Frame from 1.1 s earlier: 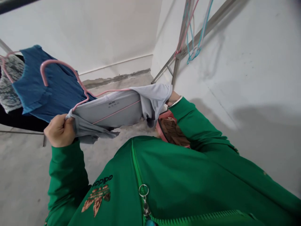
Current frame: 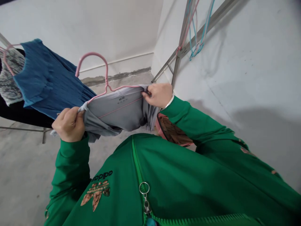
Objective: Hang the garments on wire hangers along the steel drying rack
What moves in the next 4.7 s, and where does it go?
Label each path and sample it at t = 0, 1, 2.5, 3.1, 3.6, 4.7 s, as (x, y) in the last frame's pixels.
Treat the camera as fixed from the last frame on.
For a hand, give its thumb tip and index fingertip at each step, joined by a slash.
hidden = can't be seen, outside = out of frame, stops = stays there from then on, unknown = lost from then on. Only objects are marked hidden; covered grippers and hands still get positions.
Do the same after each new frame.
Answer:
light gray top: (120, 112) (111, 110) (112, 107) (115, 105) (126, 108) (118, 109)
pink wire hanger: (107, 89) (100, 90) (77, 94) (83, 94) (88, 95) (85, 97)
left hand: (82, 111)/(83, 113) (74, 107)/(73, 105) (70, 101)/(73, 103) (76, 100)/(79, 104) stops
right hand: (144, 93)/(150, 93) (141, 91)/(141, 94) (170, 78)/(169, 84) (145, 88)/(148, 94) (165, 81)/(158, 81) (155, 96)/(151, 102)

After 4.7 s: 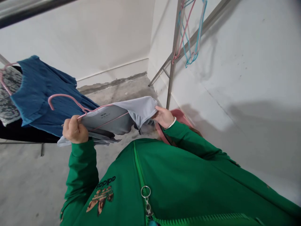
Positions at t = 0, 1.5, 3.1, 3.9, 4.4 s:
light gray top: (118, 117) (99, 106) (67, 85) stops
pink wire hanger: (86, 111) (13, 45) hidden hidden hidden
khaki garment: (179, 138) (179, 138) (179, 138) (179, 138) (195, 122)
left hand: (78, 117)/(80, 116) (108, 146)/(112, 144) (145, 146)/(144, 146) (152, 146)/(151, 147) (149, 153)/(148, 155)
right hand: (155, 105)/(151, 111) (70, 87)/(80, 89) (163, 154)/(164, 150) (196, 138)/(198, 138) (168, 128)/(169, 127)

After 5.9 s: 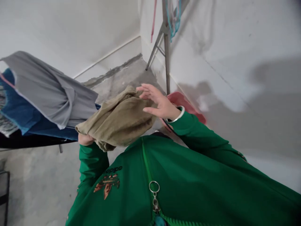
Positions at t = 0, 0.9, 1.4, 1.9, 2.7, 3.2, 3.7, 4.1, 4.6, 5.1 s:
khaki garment: (120, 119) (102, 137) (106, 122) (125, 108) (124, 105) (123, 108) (127, 101) (108, 123) (108, 124) (119, 124)
left hand: (95, 136)/(96, 128) (62, 137)/(71, 131) (43, 128)/(58, 118) (79, 113)/(74, 109) (71, 121)/(63, 112) (73, 125)/(69, 115) (81, 121)/(80, 123) (88, 105)/(85, 111) (78, 114)/(75, 118) (105, 123)/(101, 111)
right hand: (142, 110)/(138, 90) (132, 144)/(130, 146) (129, 105)/(128, 102) (133, 86)/(137, 85) (136, 77)/(135, 76) (136, 76)/(133, 76) (142, 70)/(136, 70) (110, 122)/(111, 112) (125, 106)/(122, 105) (111, 113)/(109, 114)

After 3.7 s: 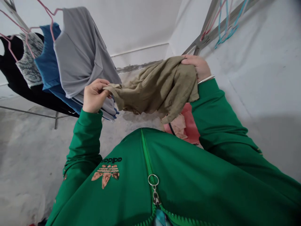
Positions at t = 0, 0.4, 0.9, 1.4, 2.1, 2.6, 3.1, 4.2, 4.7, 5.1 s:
khaki garment: (155, 88) (131, 103) (127, 106) (141, 107) (138, 104) (141, 104) (136, 107) (146, 102) (145, 107) (136, 115)
thin pink wire hanger: (214, 20) (214, 20) (214, 20) (214, 20) (214, 20) (214, 20) (214, 20) (214, 20) (214, 20) outside
left hand: (113, 89)/(112, 91) (124, 76)/(121, 80) (109, 84)/(105, 86) (124, 104)/(124, 92) (113, 96)/(117, 79) (120, 96)/(117, 93) (125, 92)/(126, 89) (129, 94)/(131, 95) (133, 96)/(133, 99) (133, 97)/(133, 100)
right hand: (179, 63)/(176, 61) (136, 101)/(139, 92) (148, 94)/(145, 92) (143, 91)/(138, 92) (168, 94)/(161, 88) (164, 97)/(159, 88) (143, 103)/(142, 101) (164, 90)/(159, 87) (166, 82)/(163, 80) (201, 9)/(207, 11)

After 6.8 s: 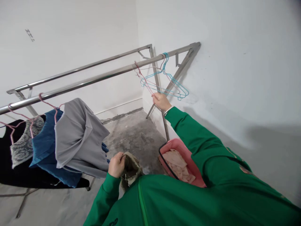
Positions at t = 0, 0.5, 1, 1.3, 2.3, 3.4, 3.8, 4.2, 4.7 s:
khaki garment: (131, 169) (131, 170) (130, 169) (130, 170) (122, 166) (136, 167) (139, 165) (126, 164) (120, 167)
thin pink wire hanger: (145, 83) (145, 80) (148, 84) (152, 102) (153, 139) (136, 156) (139, 151) (133, 146) (125, 150)
left hand: (124, 155)/(125, 157) (123, 155)/(125, 157) (123, 155)/(124, 157) (123, 155)/(124, 157) (109, 147)/(109, 148) (131, 158)/(132, 157) (133, 158)/(135, 158) (120, 150)/(120, 153) (109, 156)/(108, 160)
right hand: (153, 98)/(152, 100) (155, 95)/(154, 98) (162, 97)/(160, 97) (164, 115)/(162, 115) (157, 144)/(156, 137) (134, 156)/(137, 159) (135, 154)/(137, 154) (139, 164)/(134, 163) (141, 161)/(136, 158)

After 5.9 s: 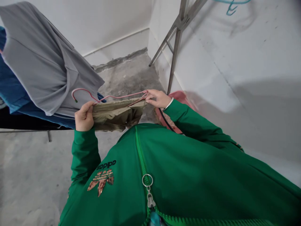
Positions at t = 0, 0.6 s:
thin pink wire hanger: (111, 99) (101, 97)
left hand: (91, 105)/(95, 104) (81, 107)/(84, 103)
right hand: (146, 102)/(142, 93) (142, 96)/(138, 88)

